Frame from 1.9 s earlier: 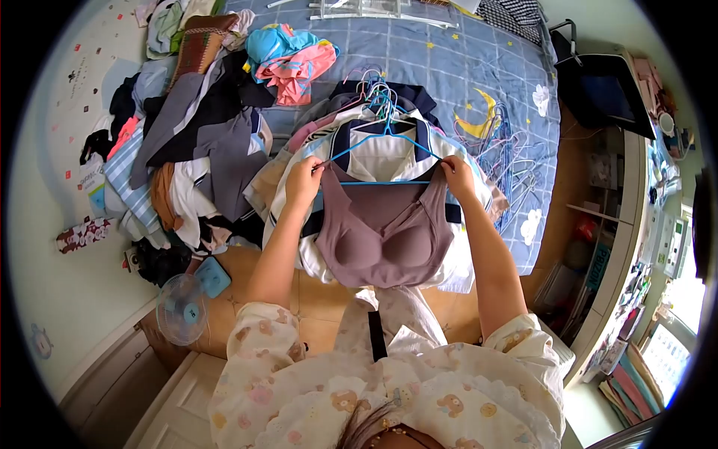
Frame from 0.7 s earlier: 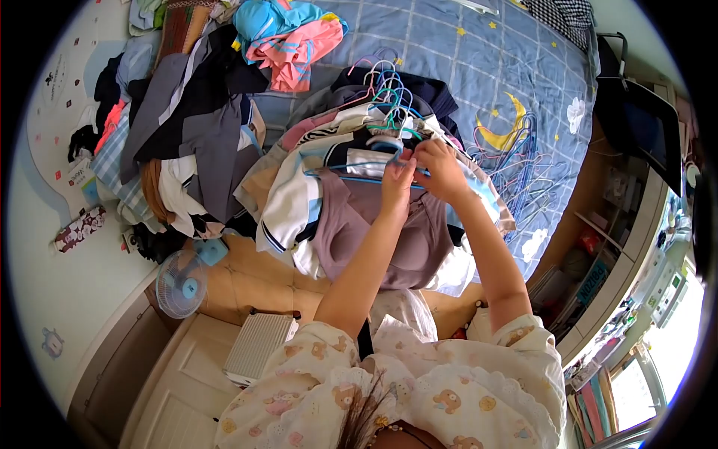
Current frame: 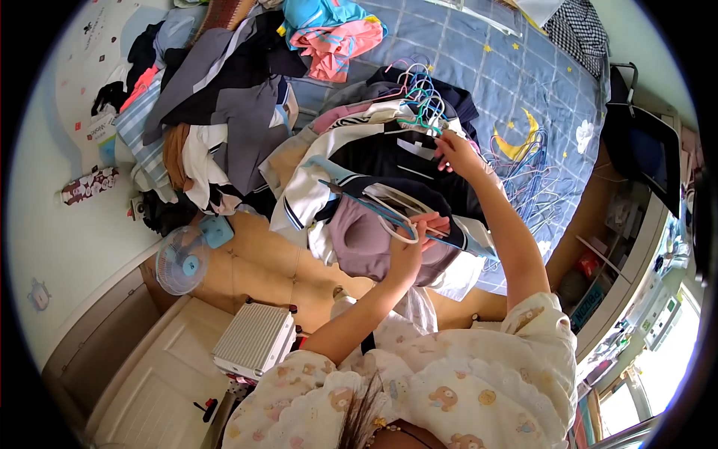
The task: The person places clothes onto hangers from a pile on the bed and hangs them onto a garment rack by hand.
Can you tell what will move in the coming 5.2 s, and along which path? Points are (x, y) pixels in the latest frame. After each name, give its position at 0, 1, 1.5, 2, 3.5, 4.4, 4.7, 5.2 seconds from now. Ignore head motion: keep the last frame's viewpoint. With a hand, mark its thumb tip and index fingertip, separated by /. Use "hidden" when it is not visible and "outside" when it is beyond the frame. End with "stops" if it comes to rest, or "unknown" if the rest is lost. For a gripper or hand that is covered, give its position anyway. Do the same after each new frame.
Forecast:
mauve padded tank top on blue hanger: (368, 238) (291, 442) outside outside outside outside stops
white and blue polo shirt on hanger: (381, 196) (355, 364) (289, 407) (299, 425) outside outside outside outside
black sports T-shirt on hanger: (393, 165) (358, 395) (281, 431) (297, 439) outside outside stops
left hand: (422, 220)/(434, 216) outside/(296, 446) outside outside outside outside stops
right hand: (437, 142)/(438, 149) outside outside outside outside outside outside outside

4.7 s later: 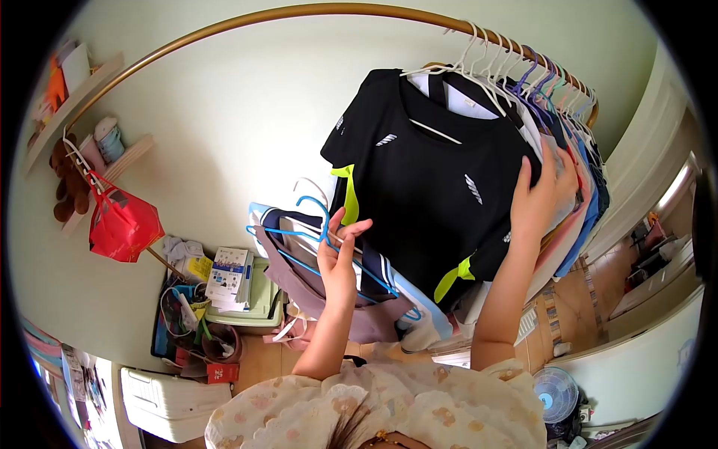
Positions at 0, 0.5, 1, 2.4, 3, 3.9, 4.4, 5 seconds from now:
mauve padded tank top on blue hanger: (316, 294) (319, 277) (311, 278) (328, 291) (335, 285) (358, 255) (391, 191) (405, 191)
white and blue polo shirt on hanger: (387, 281) (377, 266) (372, 260) (393, 184) (406, 175) stops
left hand: (350, 234)/(342, 212) (355, 235)/(353, 209) (348, 231)/(347, 199) (330, 223)/(329, 194) (338, 221)/(336, 190) (354, 231)/(350, 188) (348, 241)/(344, 195) (371, 241)/(366, 202)
right hand: (534, 158)/(542, 142) (399, 300)/(407, 299) (405, 280)/(409, 280) (511, 148)/(519, 150) (385, 277)/(388, 247) (445, 225)/(439, 202) (478, 132)/(476, 116) (485, 167)/(495, 145)

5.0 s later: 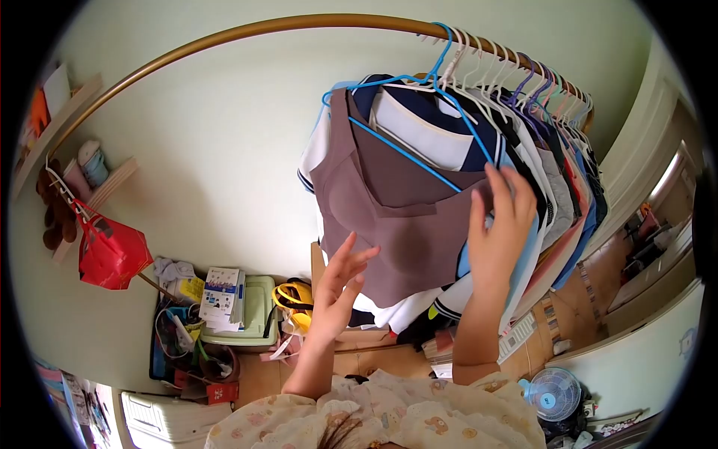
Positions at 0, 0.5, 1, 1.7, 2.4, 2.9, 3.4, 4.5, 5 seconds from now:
left hand: (361, 277)/(354, 235) (353, 296)/(366, 286) (389, 349)/(399, 346) unknown
right hand: (481, 194)/(492, 170) (426, 299)/(434, 279) (452, 422)/(458, 416) unknown

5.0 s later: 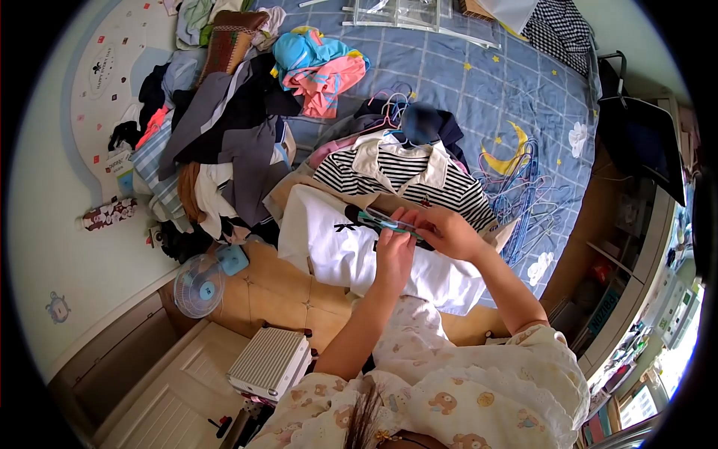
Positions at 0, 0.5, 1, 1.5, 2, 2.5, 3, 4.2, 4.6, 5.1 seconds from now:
white black-collared taekwondo top on green hanger: (365, 256) (361, 257) (366, 253) (351, 270) (349, 337) (329, 415) (343, 445) outside stops
beige V-neck shirt on hanger: (387, 208) (382, 214) (384, 207) (365, 245) (325, 363) outside outside outside stops
black and white striped polo on hanger: (398, 180) (393, 182) (380, 191) (358, 273) (280, 402) outside outside outside outside outside
left hand: (405, 232)/(403, 210) (402, 243)/(399, 221) (396, 239)/(395, 212) (373, 300)/(373, 271) (318, 403)/(309, 386) outside outside outside outside outside
right hand: (424, 233)/(424, 228) (422, 153)/(422, 148) (418, 207)/(419, 202) (425, 283)/(418, 275) (348, 403)/(344, 395) outside outside outside outside outside

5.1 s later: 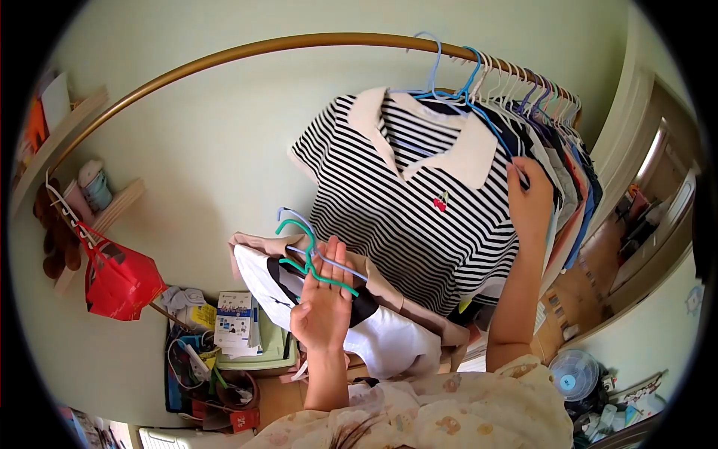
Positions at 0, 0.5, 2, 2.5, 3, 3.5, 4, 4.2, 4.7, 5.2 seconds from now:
white black-collared taekwondo top on green hanger: (365, 326) (363, 329) (367, 329) (365, 335) (373, 330) (374, 315) (369, 218) (378, 224) (389, 223) (389, 223)
beige V-neck shirt on hanger: (387, 294) (393, 279) (412, 196) (422, 197) stops
black and white striped polo on hanger: (404, 213) (492, 131) (492, 131) (492, 131) (492, 131) (492, 131) hidden hidden hidden hidden
left hand: (309, 303)/(321, 246) (320, 287)/(329, 234) (337, 299)/(343, 247) (334, 300)/(344, 250) (347, 300)/(356, 248) (348, 317)/(353, 254) (333, 323)/(339, 261) (331, 322)/(335, 263) (308, 320)/(317, 273) (418, 355)/(437, 306)
right hand: (514, 165)/(516, 161) (523, 194)/(532, 181) (505, 153)/(498, 139) (499, 187)/(503, 160) (419, 316)/(407, 295) (452, 280)/(436, 257) (510, 143)/(499, 113) (481, 153)/(471, 136) (461, 221)/(472, 187) (503, 351)/(527, 323)

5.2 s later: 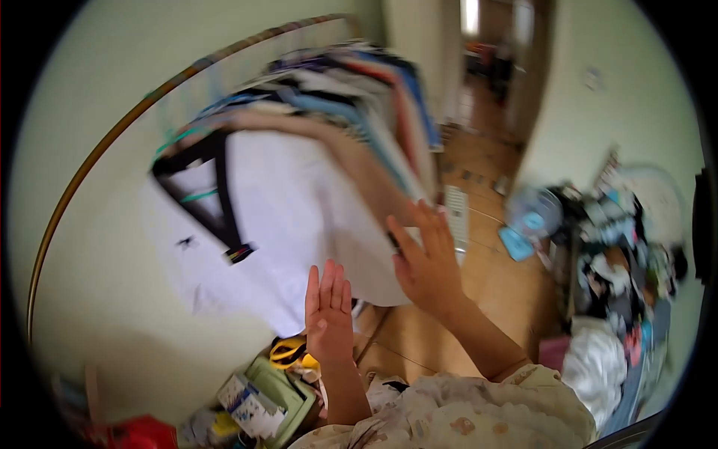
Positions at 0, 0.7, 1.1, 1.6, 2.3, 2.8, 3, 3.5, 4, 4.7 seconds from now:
white button-up shirt on blue hanger: (592, 365) (592, 365) (592, 365) (592, 365) (592, 365) (588, 384) (581, 384) (606, 376) (595, 376) (601, 360)
pink blouse on white hanger: (552, 351) (552, 351) (552, 351) (552, 351) (552, 351) (552, 351) (552, 351) (552, 351) (561, 385) (565, 375)
left hand: (323, 319)/(315, 268) (627, 400)/(630, 398) (639, 399)/(640, 400) (658, 320)/(658, 321) (661, 335)/(661, 335) (650, 351)/(649, 351) (644, 359)/(645, 358) (640, 379)/(637, 377) (639, 373)/(638, 375) (643, 369)/(640, 370)
right hand: (404, 256)/(395, 219) (619, 417)/(633, 408) (626, 424)/(631, 420) (658, 358)/(662, 354) (655, 379)/(656, 378) (623, 392)/(625, 390) (618, 393)/(619, 392) (642, 384)/(643, 383) (619, 391)/(620, 392) (641, 375)/(641, 376)

